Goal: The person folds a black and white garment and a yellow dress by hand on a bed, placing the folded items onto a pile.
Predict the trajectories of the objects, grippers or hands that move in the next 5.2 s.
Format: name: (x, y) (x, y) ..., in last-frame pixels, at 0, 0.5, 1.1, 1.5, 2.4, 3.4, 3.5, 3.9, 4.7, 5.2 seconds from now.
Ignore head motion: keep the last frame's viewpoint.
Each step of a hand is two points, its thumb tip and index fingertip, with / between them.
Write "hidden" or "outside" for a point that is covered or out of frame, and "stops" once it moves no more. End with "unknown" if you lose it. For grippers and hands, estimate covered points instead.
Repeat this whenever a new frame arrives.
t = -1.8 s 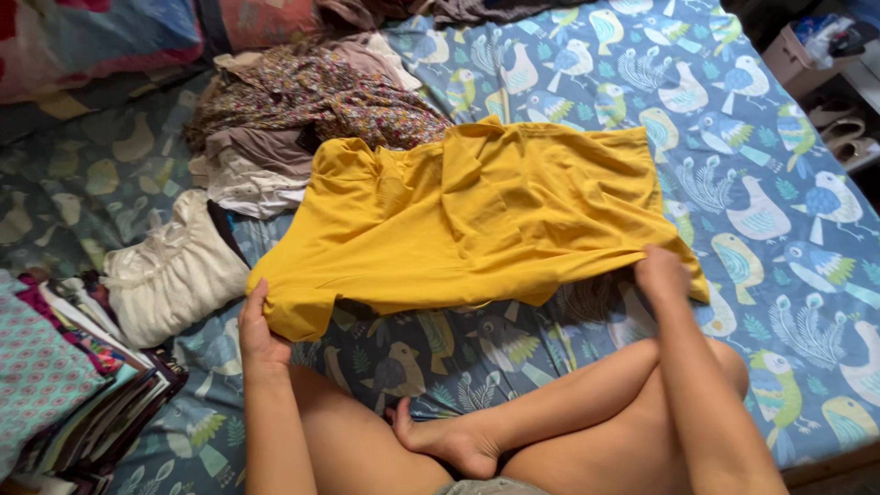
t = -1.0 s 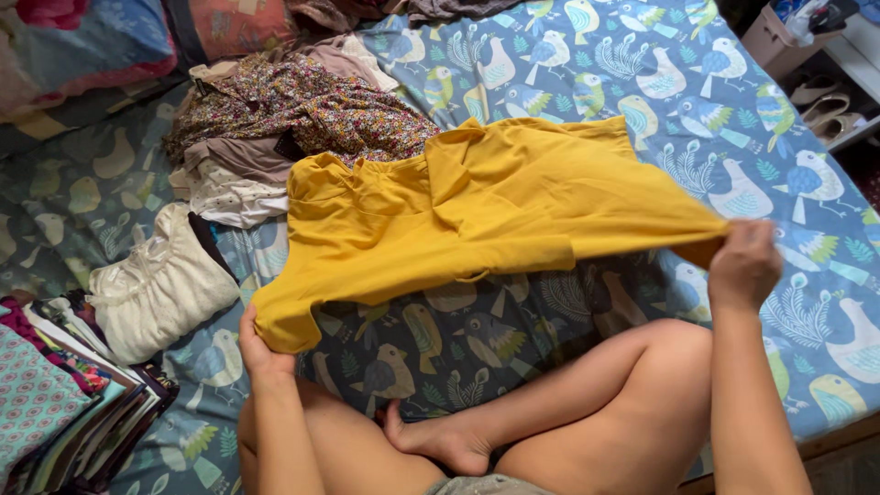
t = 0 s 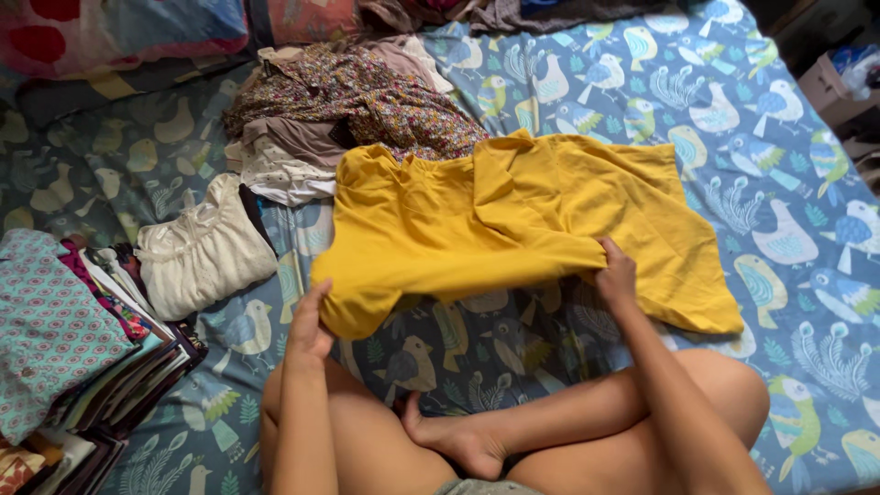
yellow dress: (509, 227) (510, 267) (441, 128) (472, 230) (449, 218) (474, 234) (479, 231) (474, 231) (520, 212) (510, 220)
left hand: (321, 280)/(333, 270) (302, 199)/(314, 198) (231, 212)/(236, 200) (313, 326)/(292, 318) (478, 315)/(464, 275) (515, 318)/(526, 301) (516, 321)/(529, 307) (524, 323)/(534, 305) (581, 124)/(586, 118) (562, 186)/(537, 201)
right hand: (600, 259)/(601, 239) (638, 196)/(637, 185) (617, 162)/(621, 170) (534, 314)/(536, 307) (631, 228)/(634, 235) (727, 303)/(730, 308) (733, 306)/(737, 314) (714, 300)/(733, 302) (647, 209)/(671, 194) (625, 213)/(637, 215)

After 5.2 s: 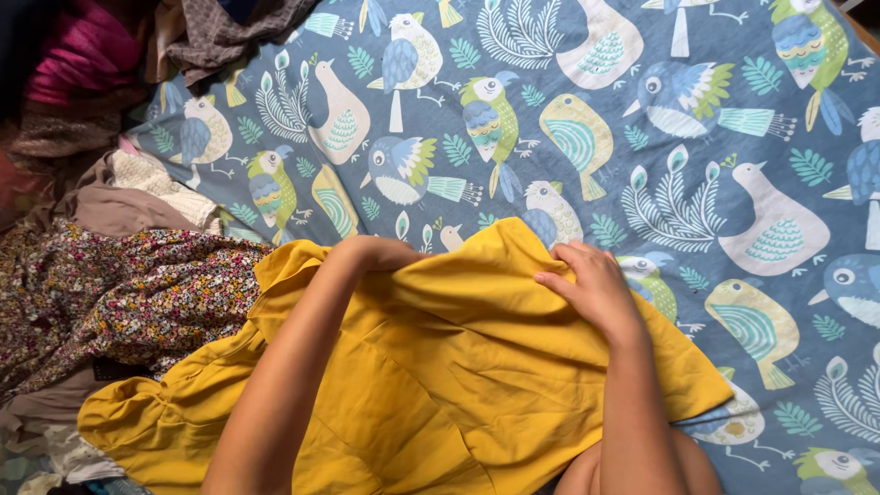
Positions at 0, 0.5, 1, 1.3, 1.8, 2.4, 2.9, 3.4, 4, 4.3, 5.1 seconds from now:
yellow dress: (392, 385) (391, 377) (400, 366) (394, 366) (403, 359) (393, 367) (393, 391) (408, 373) (377, 406) (362, 422) (363, 446)
left hand: (439, 259)/(423, 275) (420, 167)/(404, 136) (465, 267)/(494, 178) (444, 216)/(465, 199) (514, 227)/(493, 173) (457, 351)/(437, 313) (420, 449)/(377, 417) (343, 470)/(296, 459) (339, 473)/(288, 466) (333, 489)/(296, 468) outside
right hand: (536, 276)/(556, 255) (593, 252)/(599, 230) (569, 237)/(590, 209) (565, 239)/(584, 208) (573, 231)/(596, 205) (544, 249)/(565, 204) (488, 285)/(495, 253) (342, 312)/(369, 297) (377, 373)/(373, 340) (427, 457)/(404, 436) outside

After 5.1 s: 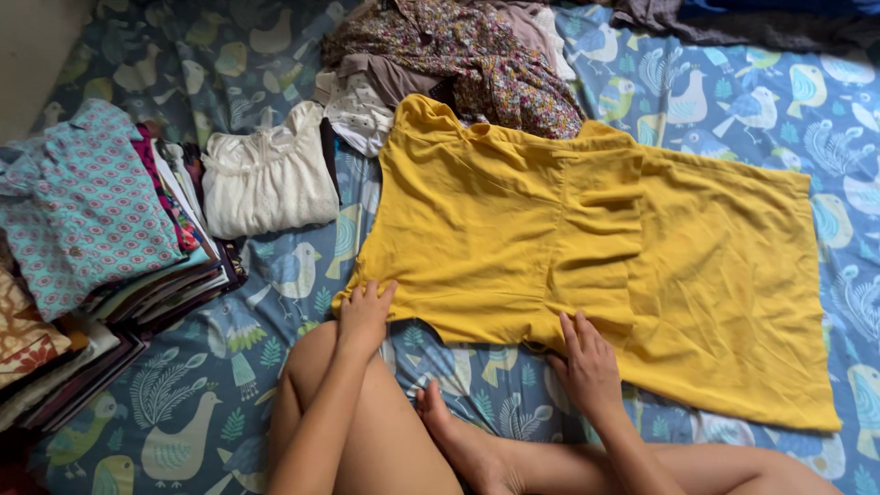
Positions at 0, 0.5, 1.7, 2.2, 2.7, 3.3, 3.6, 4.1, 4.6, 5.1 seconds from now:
yellow dress: (591, 254) (598, 258) (611, 220) (598, 223) (591, 229) (593, 222) (590, 220) (605, 228) (598, 241) (619, 238)
left hand: (380, 316)/(392, 283) (371, 290)/(373, 280) (373, 235)/(369, 219) (507, 259)/(505, 231) (510, 236)/(504, 233) (514, 218)/(510, 199) (584, 297)/(608, 257) (607, 288)/(647, 271) (638, 354)/(665, 314) (634, 351)/(655, 316)
right hand: (551, 360)/(566, 315) (564, 345)/(562, 310) (595, 259)/(594, 254) (608, 258)/(614, 254) (783, 372)/(790, 357) (810, 280)/(839, 254) (836, 331)/(866, 349) (862, 368)/outside (821, 378)/(847, 382) (650, 324)/(667, 283)

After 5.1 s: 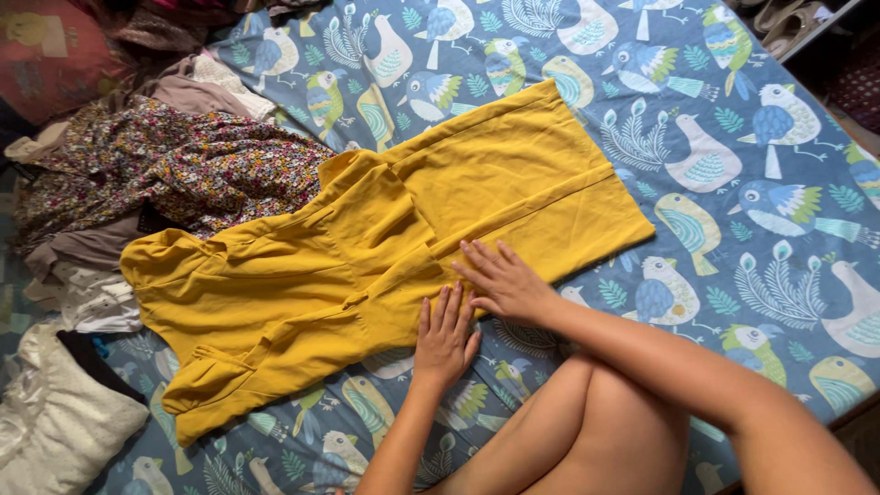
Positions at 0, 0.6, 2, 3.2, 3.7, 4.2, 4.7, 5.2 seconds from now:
yellow dress: (392, 250) (386, 253) (356, 273) (369, 264) (392, 252) (379, 271) (420, 281) (388, 290)
left hand: (479, 332)/(470, 292) (476, 329)/(470, 289) (182, 433)/(181, 437) (123, 315)/(103, 295) (137, 289)/(125, 266) (122, 391)/(103, 383) (248, 392)/(228, 382) (374, 313)/(365, 299)
right hand: (472, 301)/(456, 260) (601, 195)/(619, 157) (425, 327)/(405, 309) (458, 149)/(445, 109) (457, 134)/(458, 119) (560, 156)/(550, 145) (595, 232)/(592, 212) (584, 202)/(606, 187)

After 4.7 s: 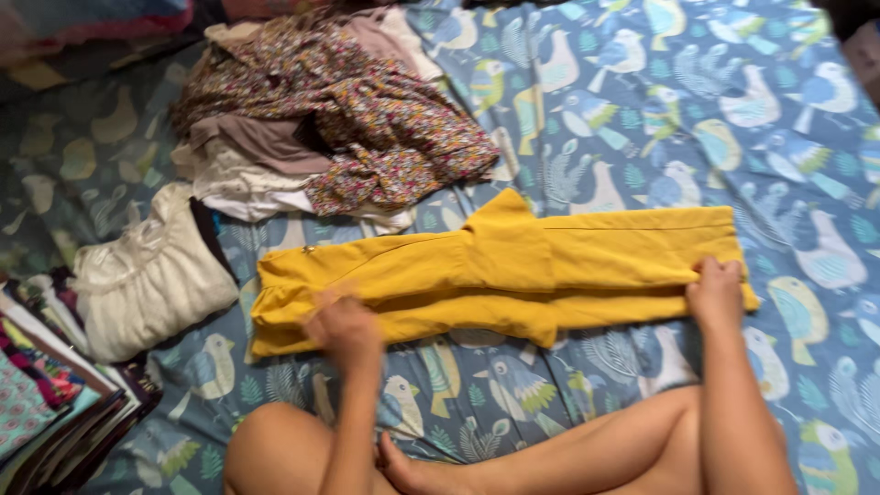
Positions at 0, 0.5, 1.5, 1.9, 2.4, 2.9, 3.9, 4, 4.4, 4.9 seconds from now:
yellow dress: (506, 275) (490, 265) (503, 268) (500, 274) (498, 273) (501, 276) (503, 271) (500, 271) (487, 268) (475, 272)
left hand: (352, 300)/(343, 285) (478, 277)/(477, 261) (466, 267)/(442, 235) (467, 266)/(441, 234) (465, 266)/(441, 235) (465, 269)/(440, 238) (464, 263)/(443, 235) (464, 263)/(443, 234) (457, 265)/(438, 234) (505, 324)/(494, 286)
right hand: (696, 283)/(699, 264) (691, 254)/(719, 247) (512, 205)/(524, 197) (526, 214)/(531, 204) (549, 200)/(548, 196) (446, 242)/(451, 229) (557, 208)/(562, 203) (595, 222)/(601, 215) (719, 295)/(705, 301) (659, 264)/(663, 269)

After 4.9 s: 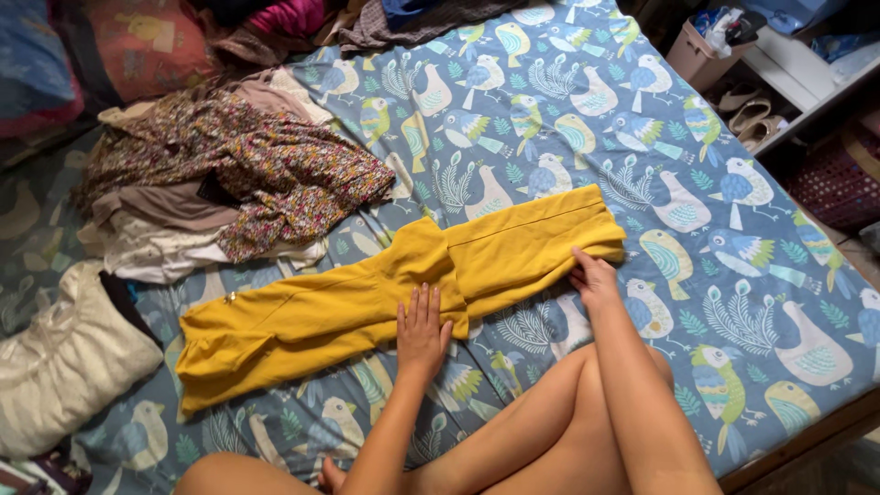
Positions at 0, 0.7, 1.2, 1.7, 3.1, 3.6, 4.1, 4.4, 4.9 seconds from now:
yellow dress: (417, 282) (408, 288) (345, 318) (324, 300) (417, 353) (390, 353) (389, 348) (390, 349) (393, 355)
left hand: (450, 323)/(434, 288) (448, 329)/(427, 298) (312, 322)/(337, 306) (228, 311)/(220, 297) (312, 382)/(291, 387) (481, 376)/(465, 339) (467, 321)/(456, 310) (462, 299)/(449, 285) (454, 317)/(426, 290)
right hand: (577, 246)/(582, 250) (549, 232)/(553, 221) (364, 388)/(350, 354) (455, 273)/(455, 263) (503, 331)/(511, 311) (486, 345)/(473, 307) (464, 358)/(458, 318) (466, 363)/(465, 325) (471, 331)/(487, 284)

